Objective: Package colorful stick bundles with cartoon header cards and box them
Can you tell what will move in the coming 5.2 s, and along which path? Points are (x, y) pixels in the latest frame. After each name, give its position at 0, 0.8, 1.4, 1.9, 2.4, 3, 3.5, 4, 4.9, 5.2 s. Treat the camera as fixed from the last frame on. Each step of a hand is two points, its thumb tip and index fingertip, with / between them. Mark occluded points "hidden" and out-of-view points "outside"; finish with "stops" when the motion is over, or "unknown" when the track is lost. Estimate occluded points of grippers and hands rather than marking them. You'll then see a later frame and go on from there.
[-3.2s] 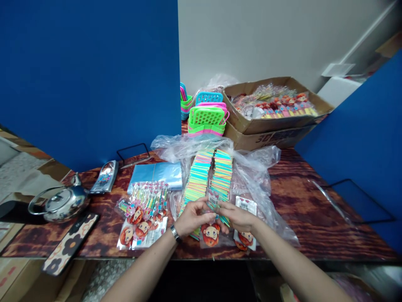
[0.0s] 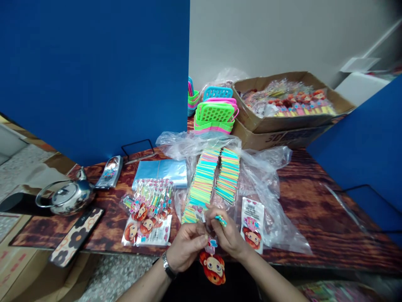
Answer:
clear bag with red-haired girl print: (211, 254) (196, 245) (202, 253) (212, 259) (213, 255) (207, 248) (205, 248) (207, 244) (201, 221) (201, 223)
bundle of colorful sticks: (221, 221) (206, 216) (211, 223) (222, 229) (221, 226) (225, 194) (224, 191) (240, 195) (199, 222) (199, 224)
left hand: (208, 238)/(207, 241) (193, 232)/(191, 236) (200, 241)/(196, 239) (211, 249)/(205, 243) (211, 245)/(207, 241) (208, 239)/(206, 234) (208, 238)/(204, 238) (213, 232)/(207, 233) (208, 225)/(207, 224) (208, 227)/(207, 226)
right hand: (213, 220)/(208, 219) (198, 216)/(194, 215) (204, 221)/(199, 221) (214, 227)/(209, 228) (214, 225)/(209, 226) (226, 197)/(224, 198) (227, 194)/(224, 195) (236, 190)/(230, 191) (221, 218)/(215, 196) (214, 224)/(209, 220)

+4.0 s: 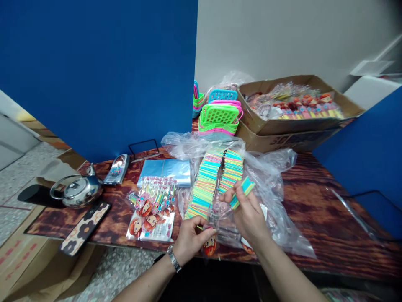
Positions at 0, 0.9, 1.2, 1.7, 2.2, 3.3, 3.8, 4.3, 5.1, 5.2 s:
clear bag with red-haired girl print: (209, 241) (203, 218) (203, 220) (199, 220) (186, 215) (138, 213) (136, 216) (137, 223) (136, 218) (136, 217)
bundle of colorful sticks: (242, 193) (201, 219) (201, 220) (200, 220) (187, 213) hidden hidden hidden hidden hidden
pile of filled cartoon stick packets: (153, 205) (153, 205) (153, 205) (153, 205) (153, 205) (160, 204) (158, 205) (160, 205) (157, 197) (157, 196)
left hand: (215, 229)/(209, 231) (210, 222)/(210, 221) (210, 224)/(210, 223) (207, 225)/(207, 223) (188, 220)/(185, 218) (141, 195)/(128, 189) (136, 189)/(137, 185) (147, 199)/(144, 187) (157, 206)/(151, 189) (156, 220)/(156, 206)
right hand: (239, 188)/(232, 189) (223, 214)/(217, 193) (216, 220)/(212, 216) (210, 220)/(207, 217) (207, 220)/(200, 203) (176, 190)/(175, 184) (175, 191)/(174, 187) (178, 188)/(176, 183) (168, 201)/(155, 192) (167, 201)/(155, 193)

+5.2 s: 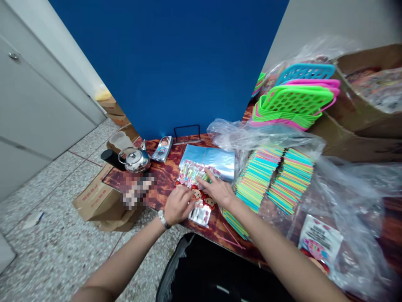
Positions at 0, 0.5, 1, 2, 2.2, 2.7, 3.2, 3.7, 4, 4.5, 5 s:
clear bag with red-haired girl print: (178, 195) (178, 191) (178, 191) (178, 191) (178, 191) (174, 176) (173, 179) (175, 174) (176, 172) (172, 178) (172, 178)
stack of empty girl-print bags: (196, 214) (191, 211) (187, 220) (188, 213) (189, 213) (192, 212) (191, 212) (194, 211) (195, 215) stops
left hand: (196, 203)/(196, 190) (193, 217)/(200, 209) (188, 233)/(196, 223) (183, 229)/(185, 199) (185, 226)/(188, 198) (187, 225)/(194, 197) (179, 220)/(178, 198) (185, 218)/(183, 192) (188, 219)/(187, 195) (191, 223)/(186, 199) (191, 224)/(188, 198)

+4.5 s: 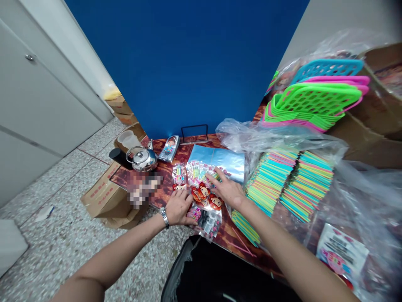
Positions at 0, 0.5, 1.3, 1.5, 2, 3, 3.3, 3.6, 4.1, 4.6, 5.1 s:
clear bag with red-haired girl print: (180, 178) (180, 178) (180, 178) (180, 178) (180, 178) (180, 178) (177, 177) (177, 178) (203, 195) (207, 194) (209, 197)
stack of empty girl-print bags: (202, 221) (201, 220) (201, 208) (214, 202) (288, 217) (395, 223) stops
left hand: (199, 226)/(193, 201) (198, 228)/(195, 201) (197, 217)/(192, 203) (216, 212)/(207, 197) (293, 224)/(304, 213) (176, 185)/(171, 180) (180, 179)/(173, 178) (177, 178)/(171, 180) (204, 203)/(196, 200) (202, 194)/(205, 195) (198, 199)/(201, 192)
right hand: (213, 190)/(206, 174) (213, 189)/(205, 174) (236, 188)/(221, 179) (245, 200)/(234, 181) (343, 233)/(340, 216) unknown

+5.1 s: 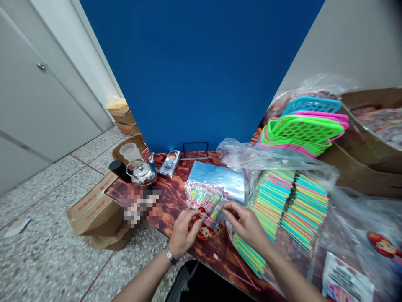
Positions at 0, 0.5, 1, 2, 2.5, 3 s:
left hand: (200, 219)/(203, 212) (199, 222)/(202, 208) (203, 211)/(198, 194) (203, 191)/(203, 185) (209, 185)/(209, 184) (206, 177)/(205, 174)
right hand: (223, 211)/(221, 212) (222, 198)/(221, 199) (219, 198)/(221, 192) (219, 203)/(212, 192) (219, 203)/(212, 193) (216, 205)/(212, 192)

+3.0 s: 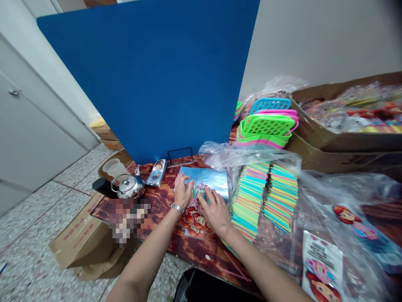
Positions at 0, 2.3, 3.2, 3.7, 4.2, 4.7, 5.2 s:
stack of blue cartoon-print bags: (156, 173) (159, 169) (184, 247) (190, 256) (185, 251) (182, 251) (182, 251)
clear bag with red-haired girl print: hidden (324, 274) (324, 274) (324, 274) (324, 274) (322, 273) (340, 281)
left hand: (190, 182)/(190, 179) (167, 175)/(157, 168) (174, 266)/(187, 241) (182, 272)/(195, 244) (213, 249)/(220, 241) (303, 276)/(308, 270) (327, 268)/(325, 277)
right hand: (204, 207)/(198, 195) (301, 249)/(290, 232) (202, 226)/(194, 222) (201, 228)/(193, 222) (282, 234)/(273, 222) (340, 243)/(331, 242) (351, 262)/(350, 268)

